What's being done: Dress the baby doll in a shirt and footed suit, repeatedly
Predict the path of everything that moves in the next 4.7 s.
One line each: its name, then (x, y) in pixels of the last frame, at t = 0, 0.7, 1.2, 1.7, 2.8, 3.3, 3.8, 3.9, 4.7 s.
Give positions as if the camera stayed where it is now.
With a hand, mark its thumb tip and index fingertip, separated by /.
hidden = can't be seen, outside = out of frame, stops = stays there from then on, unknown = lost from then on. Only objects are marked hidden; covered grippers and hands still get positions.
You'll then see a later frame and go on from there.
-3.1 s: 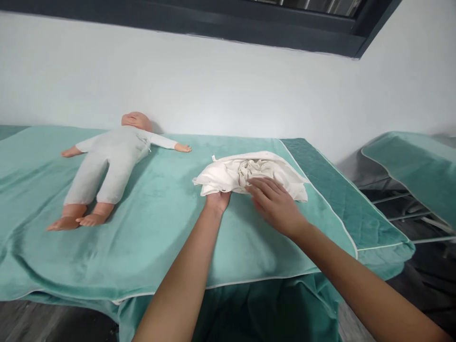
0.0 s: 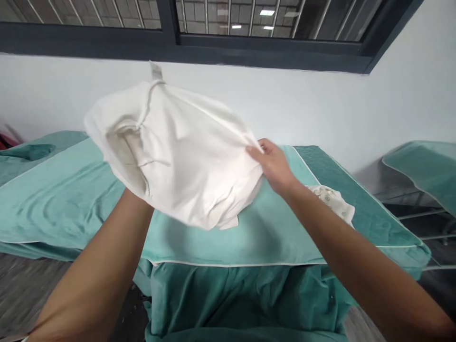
white patterned baby shirt: (182, 152) (219, 171) (242, 183) (238, 162) (241, 189) (237, 196) (234, 187) (234, 186) (234, 183)
right hand: (246, 148)/(251, 152) (220, 178)/(215, 186) (244, 152)/(242, 153) (262, 127)/(254, 122) (281, 156)/(278, 158) (240, 181)/(246, 175) (241, 171)/(244, 158) (241, 170)/(244, 157) (240, 168)/(236, 165)

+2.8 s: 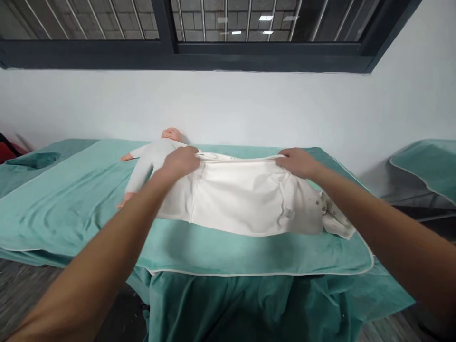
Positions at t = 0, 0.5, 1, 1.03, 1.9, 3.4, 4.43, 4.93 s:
white patterned baby shirt: (239, 195) (236, 201) (233, 192) (233, 191) (233, 187) (233, 184) (239, 185) (240, 185)
left hand: (197, 158)/(199, 158) (228, 190)/(231, 186) (222, 173)/(217, 168) (222, 172)/(216, 168) (222, 168)/(217, 169) (226, 192)/(228, 186) (188, 179)/(182, 171) (194, 177)/(192, 169)
right hand: (279, 160)/(277, 162) (239, 186)/(245, 179) (240, 176)/(243, 162) (240, 175)/(243, 161) (238, 172)/(235, 169) (236, 190)/(238, 181) (218, 177)/(224, 169) (218, 177)/(224, 169)

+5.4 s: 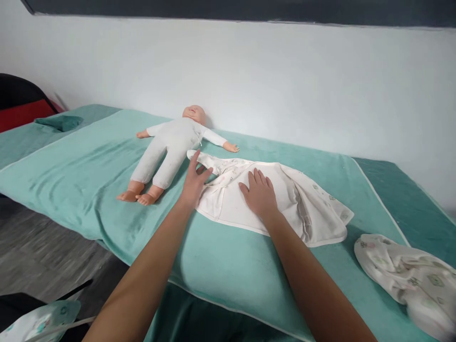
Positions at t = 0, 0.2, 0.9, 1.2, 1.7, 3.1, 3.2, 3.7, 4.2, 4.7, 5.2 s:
left hand: (212, 168)/(200, 150) (204, 166)/(193, 152) (230, 186)/(228, 171) (223, 179)/(229, 167) (230, 179)/(228, 176) (200, 180)/(204, 173) (199, 179)/(204, 171) (223, 199)/(222, 205) (222, 201)/(217, 210) (221, 202)/(216, 213) (231, 215)/(226, 222)

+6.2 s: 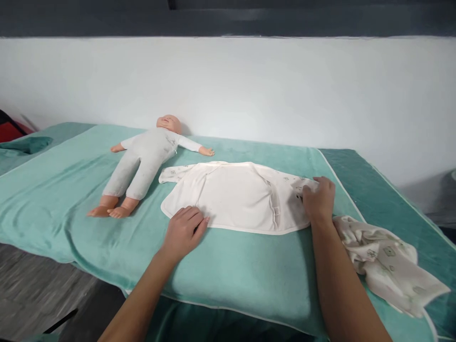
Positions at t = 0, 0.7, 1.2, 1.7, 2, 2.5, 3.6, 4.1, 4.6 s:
left hand: (206, 217)/(201, 228) (205, 217)/(201, 227) (263, 205)/(257, 210) (276, 201)/(275, 209) (275, 207)/(277, 208) (299, 231)/(290, 238) (291, 214)/(281, 230) (251, 200)/(242, 216) (140, 156)/(134, 151)
right hand: (307, 185)/(312, 176) (293, 182)/(293, 176) (280, 180)/(284, 179) (273, 174)/(280, 180) (276, 172)/(274, 167) (256, 182)/(254, 171) (245, 167)/(249, 158) (247, 170)/(249, 158) (181, 130)/(190, 132)

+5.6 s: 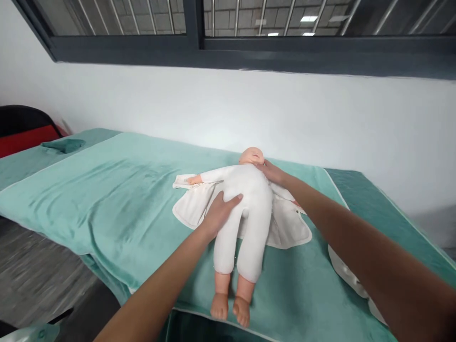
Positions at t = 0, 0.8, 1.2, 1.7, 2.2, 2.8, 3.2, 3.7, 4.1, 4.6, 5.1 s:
white patterned baby shirt: (242, 211) (242, 211) (225, 212) (222, 211) (219, 211) (218, 202) (219, 199) (220, 201) (218, 196) (243, 202) (234, 197)
baby doll: (247, 198) (250, 199) (254, 202) (252, 205) (251, 205) (251, 205) (250, 206) (252, 197) (248, 195) (233, 196) (232, 197)
right hand: (253, 158)/(257, 159) (217, 180)/(219, 176) (221, 173)/(224, 170) (215, 174)/(224, 174) (217, 179)/(227, 179) (219, 180)/(227, 180) (226, 176)/(226, 176) (273, 174)/(274, 171) (268, 181)/(268, 177) (252, 187)/(252, 176) (254, 186)/(254, 177)

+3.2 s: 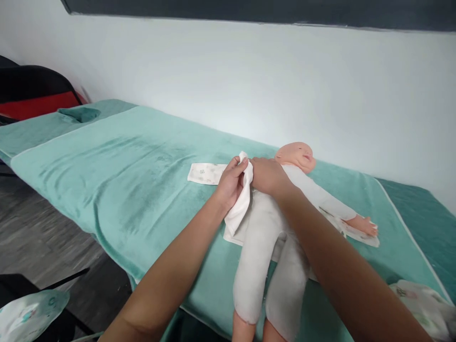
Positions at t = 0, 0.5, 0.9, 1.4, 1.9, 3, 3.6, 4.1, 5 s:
white patterned baby shirt: (237, 198) (238, 200) (237, 195) (268, 209) (257, 201) (247, 197) (253, 200) (254, 203) (286, 222)
baby doll: (276, 215) (283, 206) (279, 203) (257, 200) (255, 201) (255, 201) (255, 201) (255, 201) (252, 206)
left hand: (249, 157)/(245, 163) (254, 173)/(253, 176) (256, 160)/(251, 165) (278, 169)/(273, 175) (226, 215)/(224, 218) (185, 178)/(190, 165) (221, 232)/(230, 221) (220, 235)/(228, 230) (301, 180)/(292, 177)
right hand: (249, 173)/(248, 172) (318, 180)/(316, 176) (308, 189)/(305, 182) (287, 194)/(284, 176) (288, 193)/(285, 179) (290, 193)/(286, 181) (292, 193)/(286, 181) (292, 195)/(288, 181) (367, 196)/(359, 191)

